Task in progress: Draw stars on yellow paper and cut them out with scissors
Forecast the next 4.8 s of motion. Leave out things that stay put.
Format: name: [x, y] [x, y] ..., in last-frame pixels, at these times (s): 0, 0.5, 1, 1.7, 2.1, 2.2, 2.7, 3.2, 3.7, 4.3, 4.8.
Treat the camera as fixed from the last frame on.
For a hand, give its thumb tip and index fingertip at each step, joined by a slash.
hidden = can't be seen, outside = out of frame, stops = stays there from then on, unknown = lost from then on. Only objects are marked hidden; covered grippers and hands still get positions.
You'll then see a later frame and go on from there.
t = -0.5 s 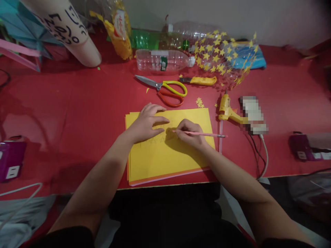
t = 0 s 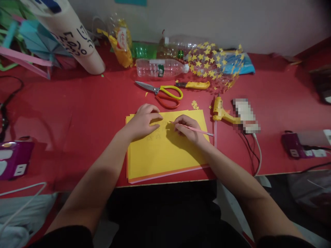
pink pencil: [192, 129] [193, 135] [192, 138] [188, 137] [189, 136] [189, 136] [190, 135] [192, 135] [192, 136] [190, 138] [189, 139]
right hand: [175, 126]/[176, 126] [175, 134]/[174, 133] [173, 139]/[174, 138] [171, 139]/[174, 140] [171, 137]/[174, 137] [171, 135]/[175, 136] [171, 134]/[175, 135] [173, 136]/[177, 136] [175, 138]/[177, 137] [172, 138]/[175, 138] [170, 138]/[172, 139]

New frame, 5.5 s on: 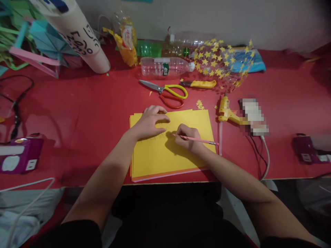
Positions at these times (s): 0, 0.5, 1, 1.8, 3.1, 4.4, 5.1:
pink pencil: [196, 140] [196, 141] [193, 144] [199, 136] [196, 126] [196, 125] [199, 125]
small yellow paper with drawn stars: [164, 127] [164, 127] [164, 128] [164, 128] [162, 136] stops
right hand: [176, 137]/[180, 138] [176, 137]/[180, 138] [175, 142]/[177, 142] [178, 128]/[176, 129] [177, 127]/[179, 128] [176, 123]/[181, 126] [180, 127]/[184, 127]

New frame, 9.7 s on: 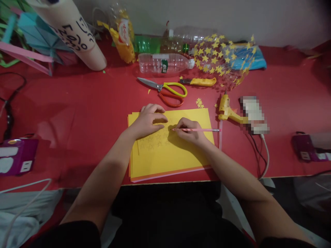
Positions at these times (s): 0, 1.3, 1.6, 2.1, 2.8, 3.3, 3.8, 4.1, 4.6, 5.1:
pink pencil: [195, 130] [197, 129] [198, 129] [199, 128] [195, 131] [193, 133] [196, 132] [199, 131] [197, 133] [194, 136]

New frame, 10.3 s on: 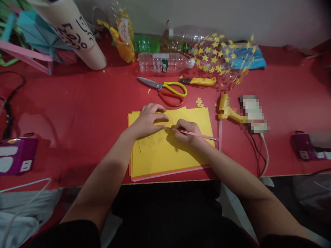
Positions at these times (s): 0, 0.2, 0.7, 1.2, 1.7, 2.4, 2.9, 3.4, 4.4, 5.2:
pink pencil: [195, 134] [196, 134] [199, 133] [198, 136] [195, 138] [194, 134] [201, 125] [195, 136] stops
right hand: [176, 132]/[178, 133] [177, 131]/[180, 132] [179, 130]/[183, 131] [178, 133]/[180, 133] [176, 136]/[178, 137] [177, 134]/[179, 134] [177, 124]/[181, 127] [175, 137]/[176, 137] [174, 132]/[177, 134] [177, 136]/[179, 135]

